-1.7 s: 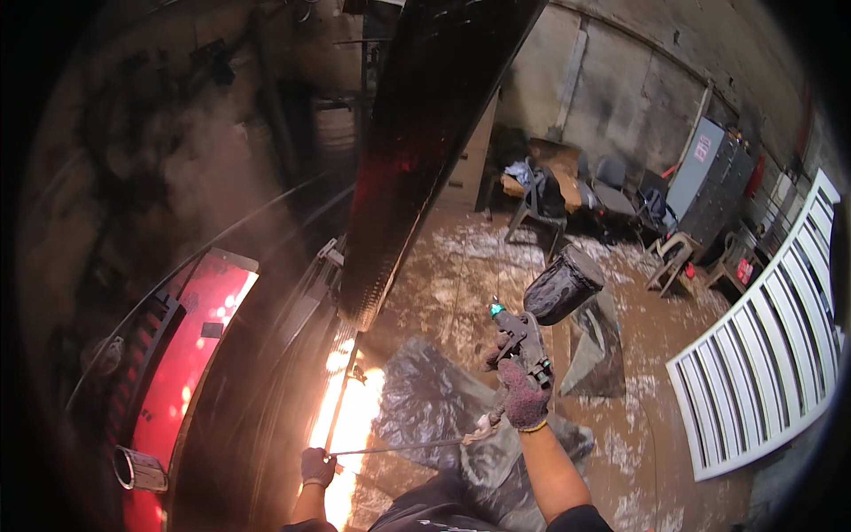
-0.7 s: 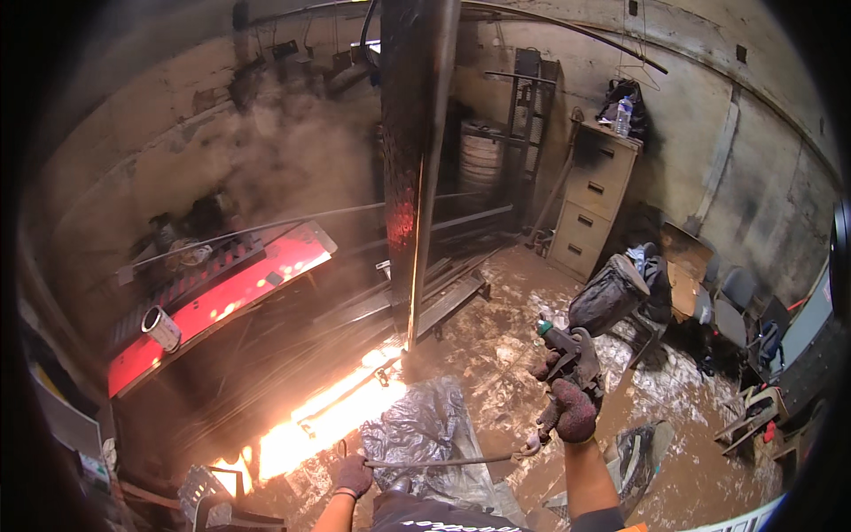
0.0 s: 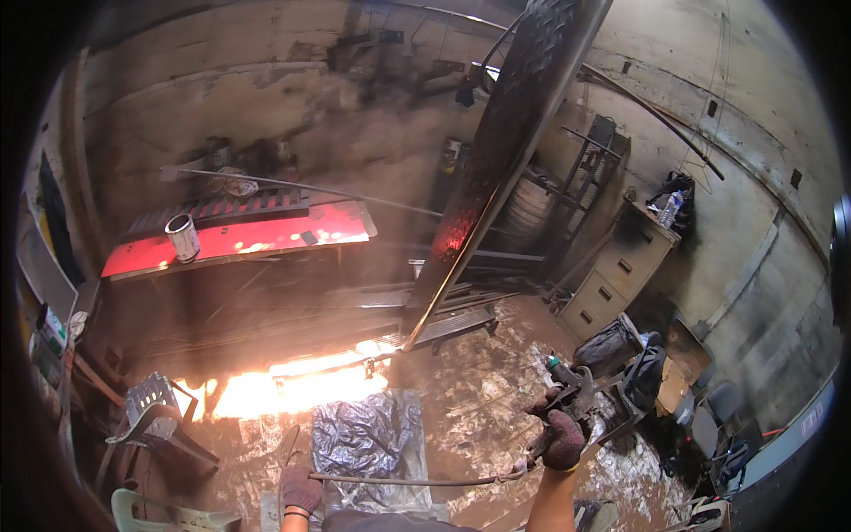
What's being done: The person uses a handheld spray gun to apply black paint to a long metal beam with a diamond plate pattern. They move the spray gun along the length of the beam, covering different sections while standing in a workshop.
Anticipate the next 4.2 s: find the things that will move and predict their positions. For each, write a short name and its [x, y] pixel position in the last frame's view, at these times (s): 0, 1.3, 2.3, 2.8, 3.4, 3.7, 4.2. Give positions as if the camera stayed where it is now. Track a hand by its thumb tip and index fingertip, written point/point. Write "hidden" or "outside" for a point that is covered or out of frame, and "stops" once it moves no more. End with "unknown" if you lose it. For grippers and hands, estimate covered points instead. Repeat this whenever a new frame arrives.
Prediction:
paint spray gun with cup: [585, 378] [536, 381] [603, 341] [599, 327] [465, 315] [460, 299] [543, 323]
air hose: [406, 481] [340, 440] [451, 465] [437, 454] [319, 370] [318, 353] [374, 389]
left hand: [319, 478]/[313, 479] [299, 435]/[296, 435] [348, 499]/[341, 502] [335, 489]/[330, 501] [266, 388]/[256, 395] [274, 378]/[264, 383] [295, 412]/[283, 421]
right hand: [559, 418]/[581, 373] [485, 404]/[515, 375] [587, 367]/[597, 336] [581, 355]/[590, 329] [439, 325]/[469, 315] [433, 309]/[468, 301] [519, 341]/[536, 326]

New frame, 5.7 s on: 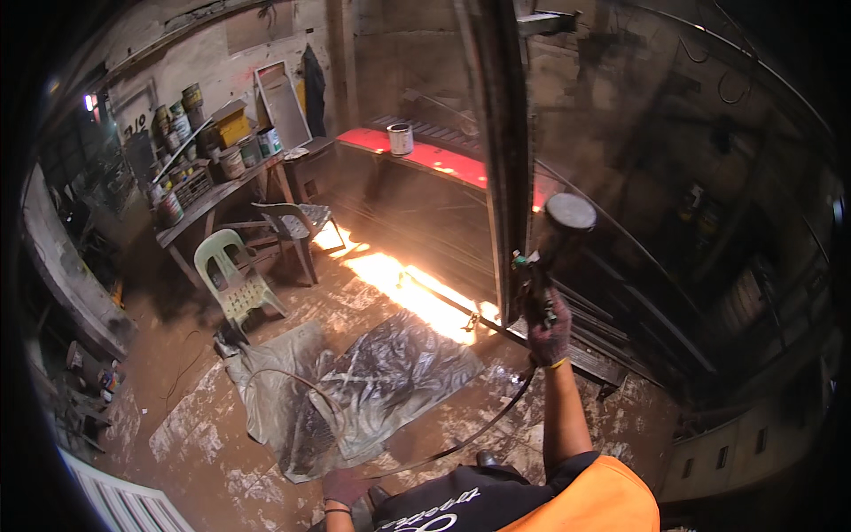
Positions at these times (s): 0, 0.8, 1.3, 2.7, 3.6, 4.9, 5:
paint spray gun with cup: [548, 259] [629, 242] [580, 246] [552, 219] [588, 236] [494, 272] [491, 260]
air hose: [459, 446] [512, 411] [533, 425] [523, 440] [549, 408] [347, 362] [346, 348]
left hand: [380, 483]/[358, 482] [425, 487]/[407, 493] [433, 493]/[414, 499] [424, 484]/[403, 494] [450, 479]/[436, 491] [260, 343]/[246, 352] [265, 333]/[250, 341]
right hand: [528, 305]/[536, 281] [602, 284]/[612, 251] [573, 283]/[575, 259] [549, 259]/[551, 236] [585, 275]/[583, 254] [466, 291]/[484, 277] [463, 278]/[481, 264]

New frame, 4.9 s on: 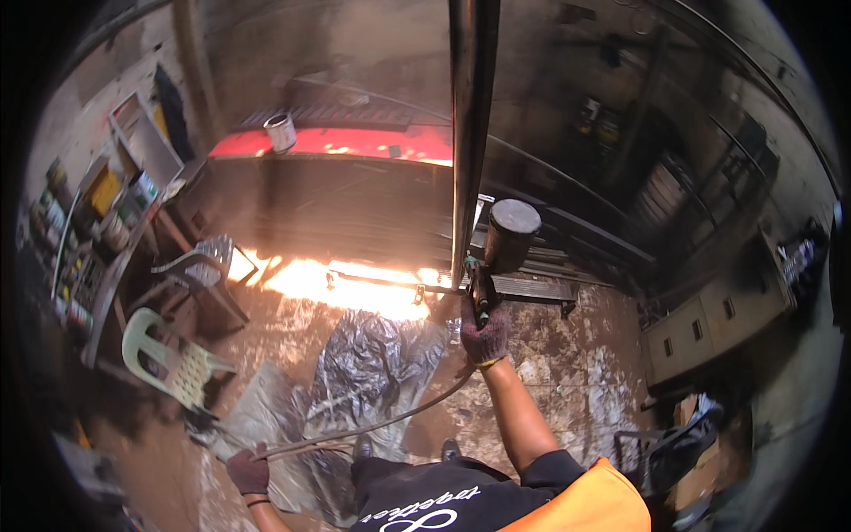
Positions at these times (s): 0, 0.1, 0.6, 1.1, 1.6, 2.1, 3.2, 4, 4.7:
paint spray gun with cup: [492, 266] [486, 255] [460, 266] [481, 284] [589, 96] outside outside hidden hidden
air hose: [379, 426] [368, 412] [326, 407] [301, 372] [299, 339] [297, 345] [355, 481] [305, 503] [216, 443]
left hand: [261, 444]/[254, 462] [256, 429]/[247, 446] [250, 389]/[236, 401] [247, 376]/[235, 389] [251, 364]/[242, 378] [257, 360]/[249, 373] [252, 442]/[248, 452] [237, 423]/[227, 435] [222, 398]/[219, 411]
right hand: [469, 297]/[482, 275] [463, 285]/[476, 263] [428, 300]/[444, 267] [403, 309]/[440, 268] [461, 227]/[514, 130] [427, 101]/[493, 4] [500, 145]/[503, 101] [566, 384]/outside unknown

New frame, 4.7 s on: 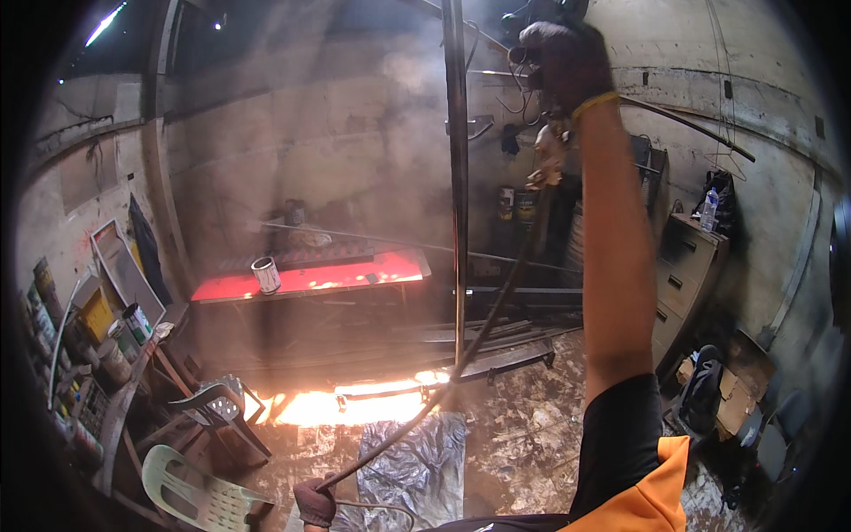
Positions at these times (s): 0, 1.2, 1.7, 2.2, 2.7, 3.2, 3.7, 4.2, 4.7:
paint spray gun with cup: [548, 24] [608, 89] [549, 164] [603, 174] [560, 193] [573, 184] [605, 100] [648, 107] [627, 251]
air hose: [452, 382] [598, 370] [592, 392] [605, 392] [576, 407] [606, 398] [615, 360] [616, 353] [637, 404]
left hand: [330, 476]/[324, 494] [416, 502]/[416, 509] [457, 527]/[457, 522] [472, 527]/outside [478, 526]/outside [476, 527]/outside [474, 527]/outside [471, 524]/outside outside
right hand: [525, 49]/[515, 36] [596, 115]/[585, 111] [550, 191]/[540, 185] [598, 217]/[595, 204] [555, 235]/[551, 218] [574, 212]/[561, 200] [598, 124]/[591, 118] [649, 101]/[638, 90] [635, 284]/[624, 271]

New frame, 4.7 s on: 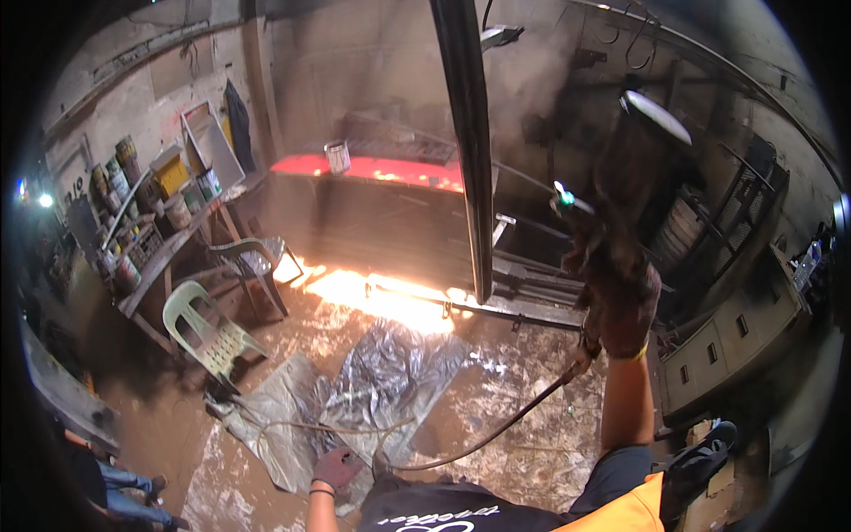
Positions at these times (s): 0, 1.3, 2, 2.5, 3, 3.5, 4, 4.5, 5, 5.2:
paint spray gun with cup: [612, 199] [486, 277] [409, 230] [351, 211] [294, 208] [215, 249] [180, 248] [182, 215] [238, 166] [292, 159]
air hose: [492, 435] [403, 301] [386, 211] [388, 200] [345, 201] [295, 235] [273, 240] [273, 228] [309, 193] [345, 173]
left hand: [361, 465]/[350, 453] [322, 284]/[323, 289] [367, 230]/[378, 237] [341, 197]/[346, 205] [355, 233]/[367, 243] [325, 233]/[330, 237] [342, 238]/[338, 241] [319, 234]/[326, 239] [365, 229]/[360, 233] [373, 224]/[375, 227]
right hand: [603, 258]/[599, 232] [466, 277]/[489, 280] [386, 225]/[400, 231] [351, 208]/[361, 211] [297, 209]/[305, 206] [238, 245]/[243, 250] [202, 247]/[208, 251] [198, 222]/[206, 226] [253, 172]/[252, 182] [305, 170]/[317, 173]

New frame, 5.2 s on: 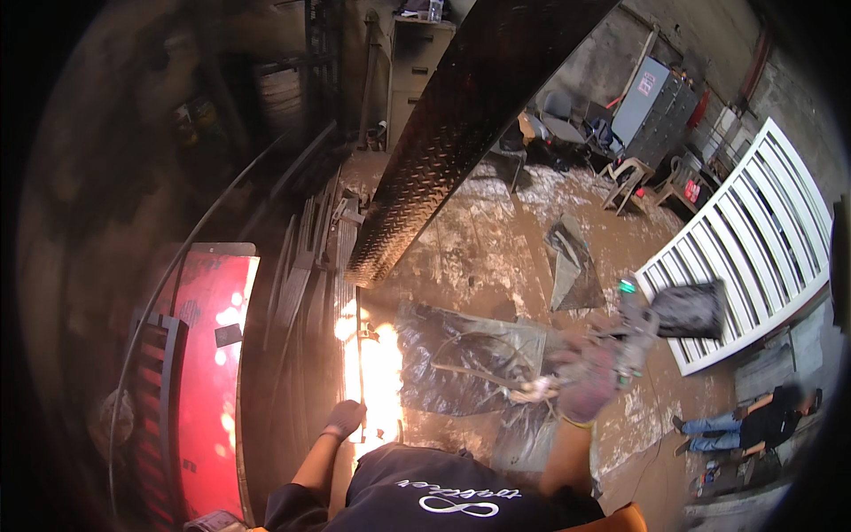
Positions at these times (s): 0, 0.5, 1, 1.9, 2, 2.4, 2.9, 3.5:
paint spray gun with cup: [652, 322] [478, 247] [443, 280] [479, 275] [497, 295] [412, 260] [486, 265] [494, 272]
air hose: [472, 374] [382, 379] [359, 431] [353, 403] [353, 400] [347, 409] [343, 388] [350, 388]
left hand: [366, 408]/[358, 410] [372, 418]/[367, 417] [322, 467]/[320, 473] [329, 451]/[327, 456] [330, 448]/[328, 452] [318, 468]/[318, 470] [323, 445]/[325, 447] [326, 450]/[327, 451]
right hand: [603, 352]/[585, 339] [438, 280]/[446, 264] [407, 312]/[415, 305] [445, 303]/[447, 292] [450, 321]/[439, 310] [386, 288]/[394, 278] [433, 303]/[426, 288] [447, 303]/[445, 286]

